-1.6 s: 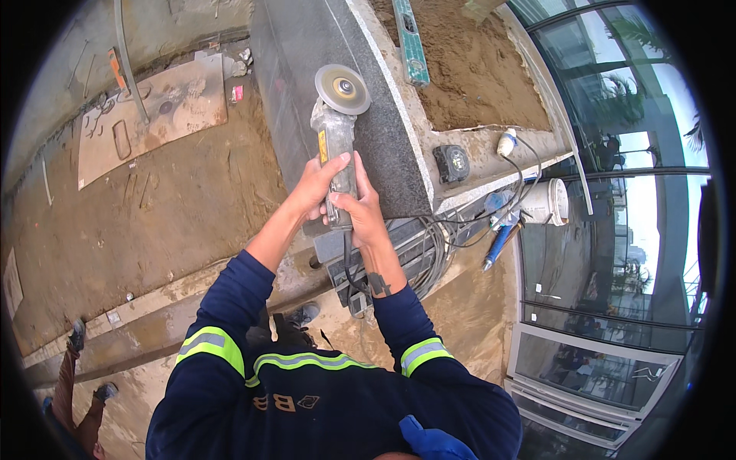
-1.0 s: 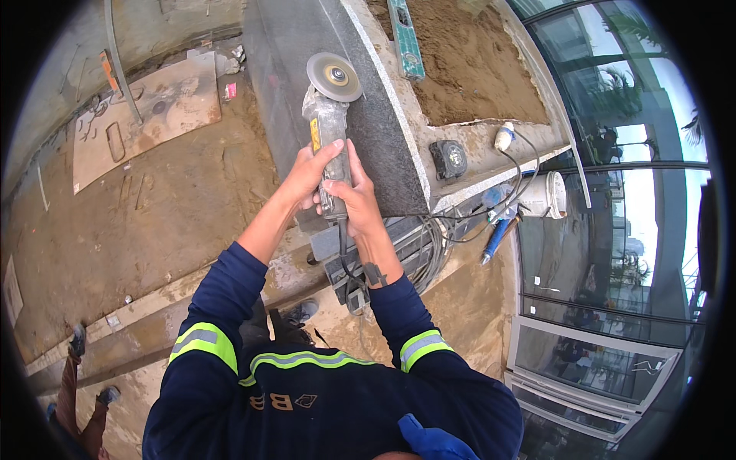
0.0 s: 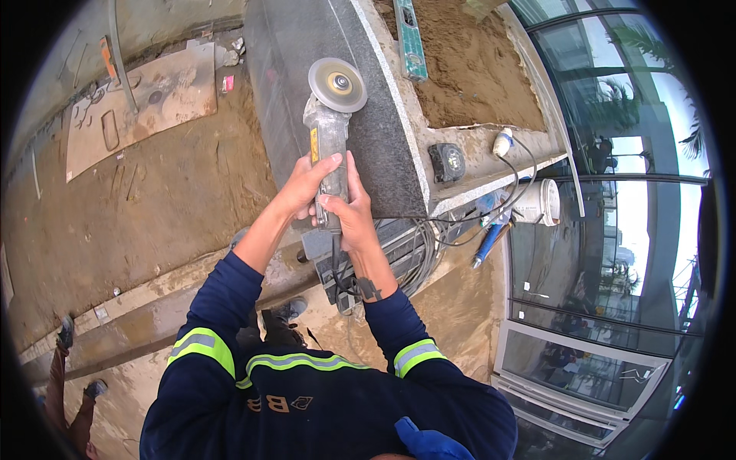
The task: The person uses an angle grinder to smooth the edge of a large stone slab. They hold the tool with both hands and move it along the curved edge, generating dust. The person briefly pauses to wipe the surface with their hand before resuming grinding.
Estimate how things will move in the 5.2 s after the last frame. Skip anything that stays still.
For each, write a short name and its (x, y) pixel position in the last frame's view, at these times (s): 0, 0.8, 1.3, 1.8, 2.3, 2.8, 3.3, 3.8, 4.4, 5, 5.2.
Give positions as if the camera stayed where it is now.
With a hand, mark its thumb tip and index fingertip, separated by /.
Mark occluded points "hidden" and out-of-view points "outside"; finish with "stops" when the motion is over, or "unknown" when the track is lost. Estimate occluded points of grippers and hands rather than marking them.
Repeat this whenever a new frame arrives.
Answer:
gray corded angle grinder: (330, 136) (330, 121) (333, 123) (335, 144) (335, 123) (334, 134) (336, 142) (340, 126) (337, 162) (338, 140) (339, 132)
left hand: (337, 154)/(338, 161) (338, 136)/(342, 151) (342, 135)/(344, 147) (345, 158)/(346, 164) (346, 136)/(347, 144) (344, 146)/(345, 153) (345, 155)/(346, 160) (351, 138)/(350, 147) (345, 179)/(346, 178) (345, 154)/(348, 162) (346, 145)/(349, 157)
right hand: (321, 198)/(347, 155) (323, 177)/(349, 141) (328, 177)/(353, 141) (331, 202)/(356, 162) (329, 177)/(356, 139) (329, 191)/(353, 152) (331, 199)/(358, 159) (334, 180)/(358, 142) (331, 223)/(356, 178) (333, 197)/(356, 157) (334, 188)/(358, 150)

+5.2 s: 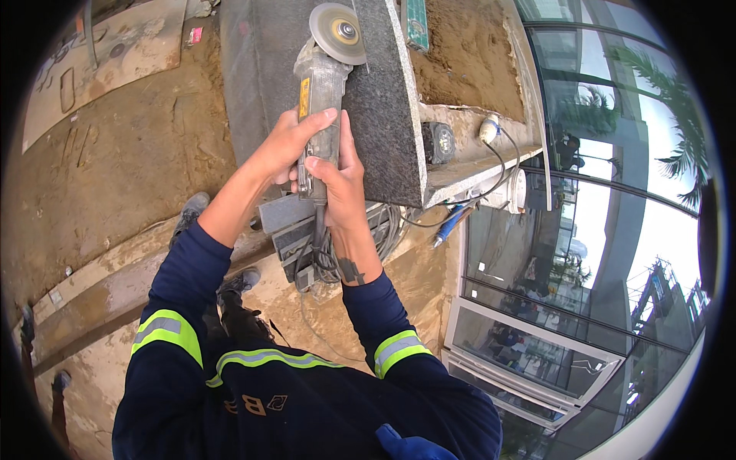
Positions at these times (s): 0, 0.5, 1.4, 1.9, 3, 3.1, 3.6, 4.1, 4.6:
gray corded angle grinder: (322, 94) (318, 126) (325, 101) (317, 134) (319, 133) (320, 134) (327, 104) (318, 127) (323, 109)
left hand: (331, 110)/(329, 124) (330, 146)/(327, 149) (336, 118)/(330, 131) (328, 159)/(324, 156) (329, 154)/(326, 154) (330, 159)/(326, 156) (336, 124)/(331, 139) (327, 148)/(324, 159) (330, 127)/(326, 139)
right hand: (310, 162)/(340, 117) (309, 202)/(336, 147) (314, 166)/(341, 121) (308, 211)/(336, 156) (309, 210)/(337, 155) (310, 212)/(335, 156) (316, 172)/(342, 126) (310, 200)/(334, 146) (312, 176)/(336, 128)

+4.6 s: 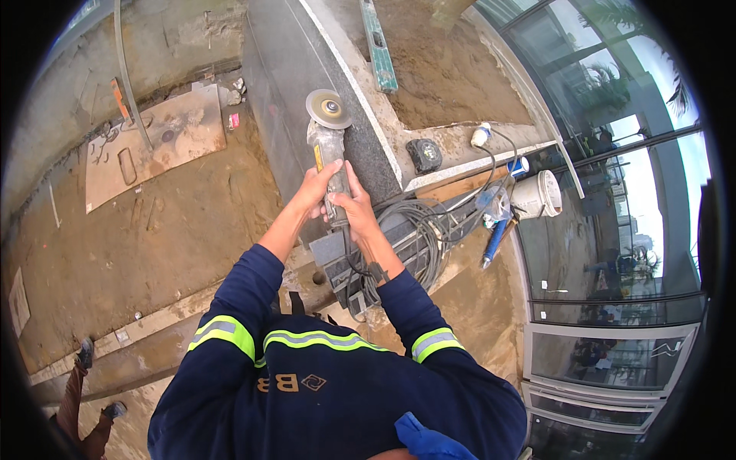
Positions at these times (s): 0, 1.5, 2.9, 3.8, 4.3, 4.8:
gray corded angle grinder: (330, 152) (333, 168) (334, 174) (336, 181) (337, 159) (337, 183)
left hand: (337, 162)/(340, 174) (342, 177)/(345, 189) (344, 183)/(347, 195) (348, 190)/(347, 195) (347, 167)/(349, 181) (348, 193)/(347, 198)
right hand: (330, 196)/(345, 164) (337, 217)/(350, 182) (338, 223)/(353, 187) (340, 230)/(354, 192) (340, 205)/(354, 171) (340, 233)/(355, 196)

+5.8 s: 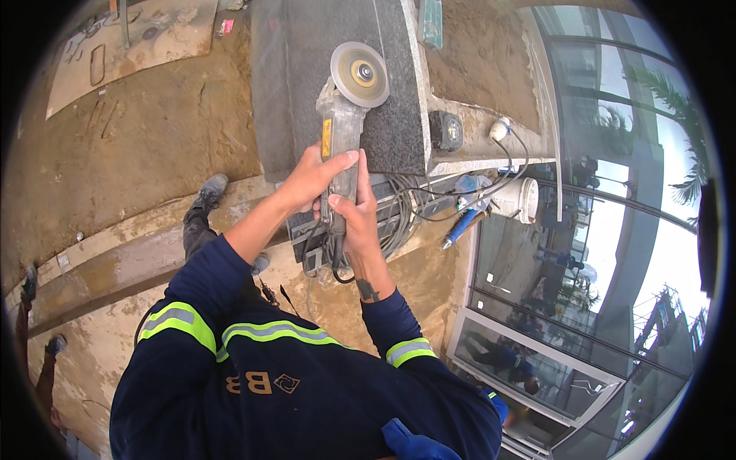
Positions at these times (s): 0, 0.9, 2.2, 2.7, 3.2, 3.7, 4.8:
gray corded angle grinder: (342, 133) (344, 133) (361, 117) (282, 126) (262, 134) (323, 131) (349, 135)
left hand: (355, 153)/(349, 153) (358, 151)/(349, 150) (378, 136)/(370, 134) (290, 143)/(298, 135) (267, 147)/(278, 140) (325, 154)/(336, 145) (357, 151)/(364, 153)
right hand: (331, 198)/(358, 154) (333, 195)/(359, 153) (355, 177)/(376, 136) (281, 188)/(316, 134) (264, 190)/(294, 140) (310, 199)/(352, 150) (341, 198)/(373, 153)

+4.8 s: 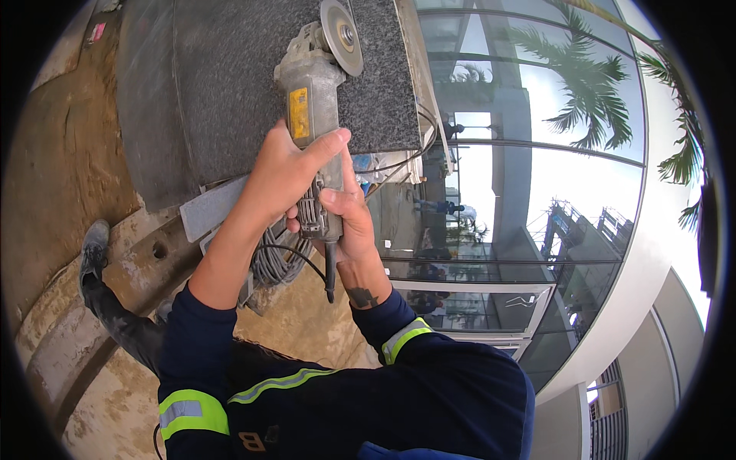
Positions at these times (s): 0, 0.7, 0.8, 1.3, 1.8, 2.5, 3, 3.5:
gray corded angle grinder: (313, 110) (314, 123) (314, 120) (316, 103) (316, 131) (317, 102) (314, 128) (315, 144)
left hand: (342, 127)/(326, 133) (344, 141)/(325, 141) (344, 140)/(325, 139) (348, 120)/(325, 128) (347, 147)/(324, 147) (347, 119)/(324, 130) (345, 147)/(318, 145) (347, 161)/(322, 157)
right hand: (323, 193)/(330, 134) (329, 209)/(333, 146) (328, 206)/(334, 144) (333, 183)/(334, 127) (330, 216)/(334, 153) (333, 179)/(332, 126) (332, 209)/(331, 150) (329, 227)/(330, 165)

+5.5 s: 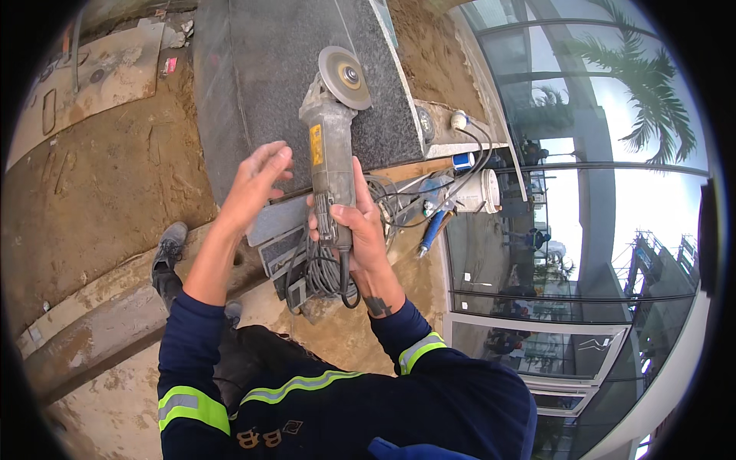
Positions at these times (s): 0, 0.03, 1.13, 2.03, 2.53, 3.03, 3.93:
gray corded angle grinder: (331, 143) (332, 142) (337, 135) (342, 137) (343, 149) (353, 138) (346, 136)
left hand: (263, 122)/(264, 121) (290, 140)/(292, 139) (353, 143)/(343, 139) (357, 142)/(348, 137) (359, 155)/(348, 147) (370, 151)/(353, 134) (361, 146)/(344, 130)
right hand: (336, 207)/(353, 161) (335, 208)/(352, 161) (345, 203)/(357, 157) (352, 202)/(362, 153) (353, 219)/(366, 165) (364, 203)/(365, 162) (354, 200)/(358, 158)

